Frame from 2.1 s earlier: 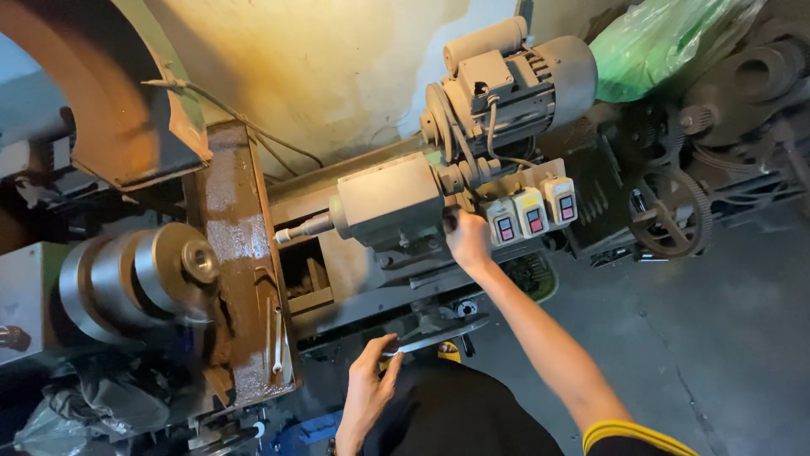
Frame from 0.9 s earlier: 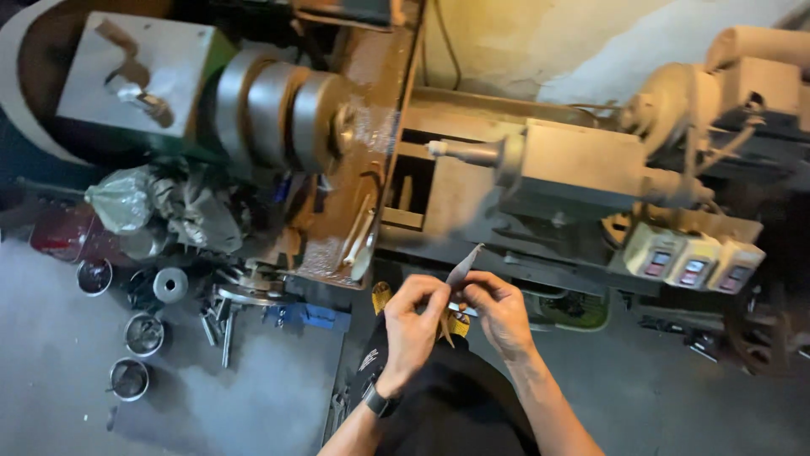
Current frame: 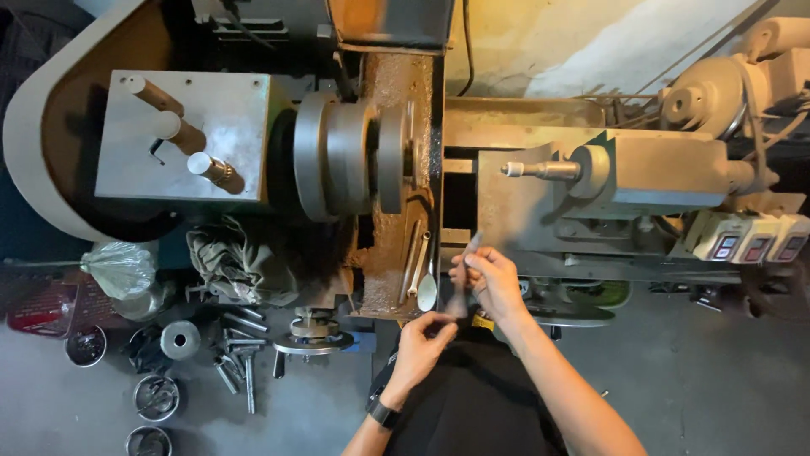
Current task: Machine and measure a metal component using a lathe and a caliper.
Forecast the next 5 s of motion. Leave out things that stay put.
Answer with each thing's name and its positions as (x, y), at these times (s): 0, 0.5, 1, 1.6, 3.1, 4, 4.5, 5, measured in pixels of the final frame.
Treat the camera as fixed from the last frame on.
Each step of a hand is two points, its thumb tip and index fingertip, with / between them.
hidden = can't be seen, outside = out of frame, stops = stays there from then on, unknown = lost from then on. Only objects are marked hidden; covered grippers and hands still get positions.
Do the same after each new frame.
brown sandpaper strip: (463, 272) (440, 243) (452, 258) hidden (444, 206) (425, 182) (430, 186) (431, 195)
thin metal rod: (410, 260) (410, 260) (420, 255) (388, 267) (420, 258) stops
left hand: (454, 327)/(454, 321) (406, 308)/(406, 303) (415, 285)/(404, 291) (385, 301)/(385, 306) (353, 250)/(353, 245) (282, 157)/(213, 127) stops
right hand: (473, 256)/(471, 256) (454, 247)/(452, 243) (462, 265)/(462, 263) (401, 306)/(396, 289) (462, 215)/(448, 213) (431, 195)/(425, 176) (441, 204)/(424, 175) (442, 206)/(412, 181)

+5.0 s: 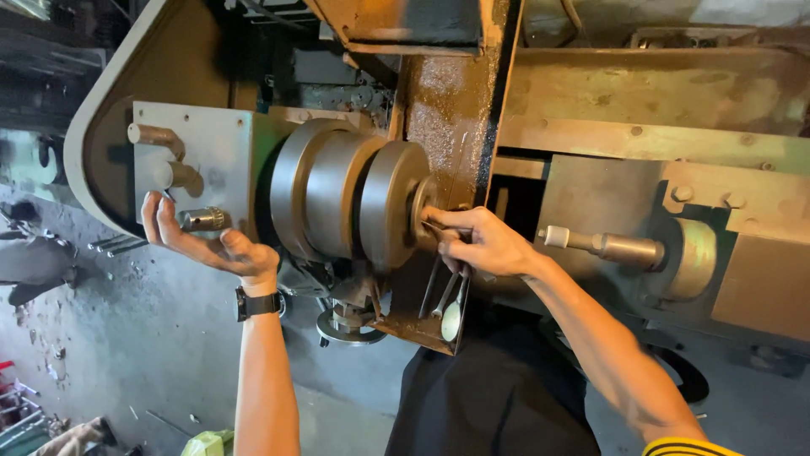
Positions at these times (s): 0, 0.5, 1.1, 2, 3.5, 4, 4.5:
right hand: (446, 247)/(417, 209) (442, 252)/(419, 218) (443, 252)/(420, 221) (441, 252)/(417, 228) (442, 254)/(418, 224) stops

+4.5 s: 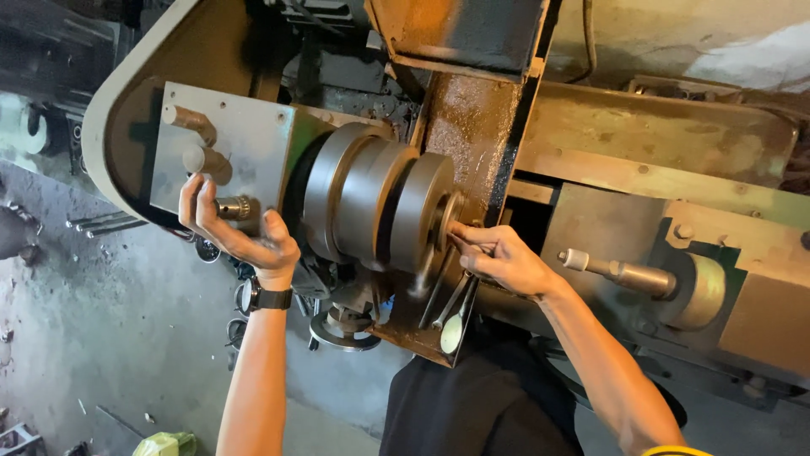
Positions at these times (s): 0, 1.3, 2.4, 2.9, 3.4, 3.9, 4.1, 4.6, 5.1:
brown sandpaper strip: (461, 242) (470, 232) (459, 219) (454, 233) (458, 240) stops
right hand: (463, 262)/(443, 228) (493, 274)/(485, 241) (478, 226)/(468, 219) (462, 247)/(451, 220) (467, 251)/(443, 224) (461, 249)/(438, 226) (463, 250)/(438, 221) (460, 249)/(437, 227) (467, 260)/(441, 236)

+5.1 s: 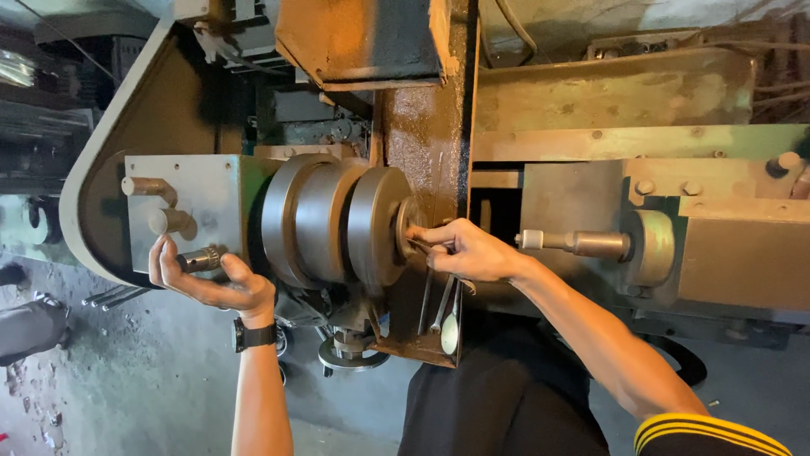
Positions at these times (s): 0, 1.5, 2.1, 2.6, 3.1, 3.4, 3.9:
brown sandpaper strip: (421, 244) (593, 337) hidden hidden hidden hidden hidden
grey-olive cloth rag: hidden hidden (248, 312) (231, 314) outside outside outside
left hand: (226, 254)/(167, 243) (598, 358)/(609, 314) (295, 336)/(290, 337) (209, 327)/(208, 323) outside outside outside
right hand: (432, 263)/(404, 245) outside (489, 374)/(477, 351) (501, 316)/(486, 297) (436, 337)/(424, 333) outside outside/(615, 360)

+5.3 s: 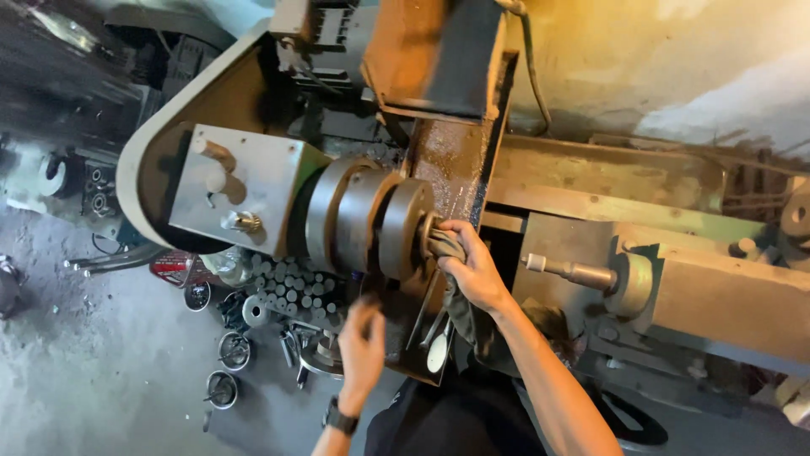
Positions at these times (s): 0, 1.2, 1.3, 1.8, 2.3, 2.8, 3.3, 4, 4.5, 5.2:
grey-olive cloth rag: (466, 298) (283, 283) (281, 288) (269, 302) stops
splined cylindrical metal component: (242, 222) (242, 222) (242, 222) (304, 326) (442, 313) (469, 314) (443, 267) (447, 261) stops
round steel lathe chuck: (368, 220) (368, 220) (368, 220) (368, 220) (368, 220) (368, 220) (367, 254) (368, 252) (370, 250) (369, 259)
left hand: (376, 315)/(369, 297) (304, 303)/(259, 267) (304, 316)/(258, 271) (304, 344)/(277, 318) (404, 344)/(399, 313) (376, 293)/(362, 260) (343, 220)/(350, 207) (349, 217)/(357, 210) (347, 228)/(358, 219) (347, 228)/(357, 221)
right hand: (441, 262)/(438, 229) (224, 282)/(215, 256) (227, 251)/(212, 205) (310, 323)/(313, 309) (481, 310)/(479, 286) (477, 326)/(475, 307) (442, 283)/(448, 265) (439, 275)/(446, 253) (486, 212)/(454, 206) (468, 199)/(417, 212)

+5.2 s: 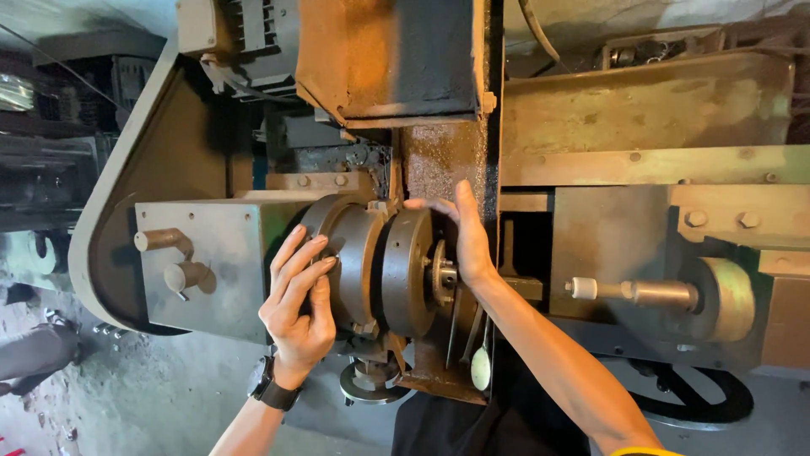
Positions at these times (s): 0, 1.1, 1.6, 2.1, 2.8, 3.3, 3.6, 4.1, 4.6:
round steel lathe chuck: (367, 267) (360, 281) (360, 280) (376, 247) (394, 227) stops
long-handled metal spoon: (482, 358) hidden (477, 369) (439, 415) (427, 338) (431, 337) stops
left hand: (317, 271)/(328, 260) (328, 264)/(290, 222) (324, 254)/(289, 216) (474, 268)/(475, 247) (470, 247)/(475, 235) (495, 257)/(486, 236) (496, 256)/(486, 234) (498, 249)/(490, 235) (504, 247)/(497, 231)
right hand: (467, 185)/(408, 207) (473, 351)/(499, 337) (476, 345)/(480, 339) (450, 431)/(421, 415) (424, 347)/(417, 330) (426, 339)/(418, 318) (431, 340)/(422, 318) stops

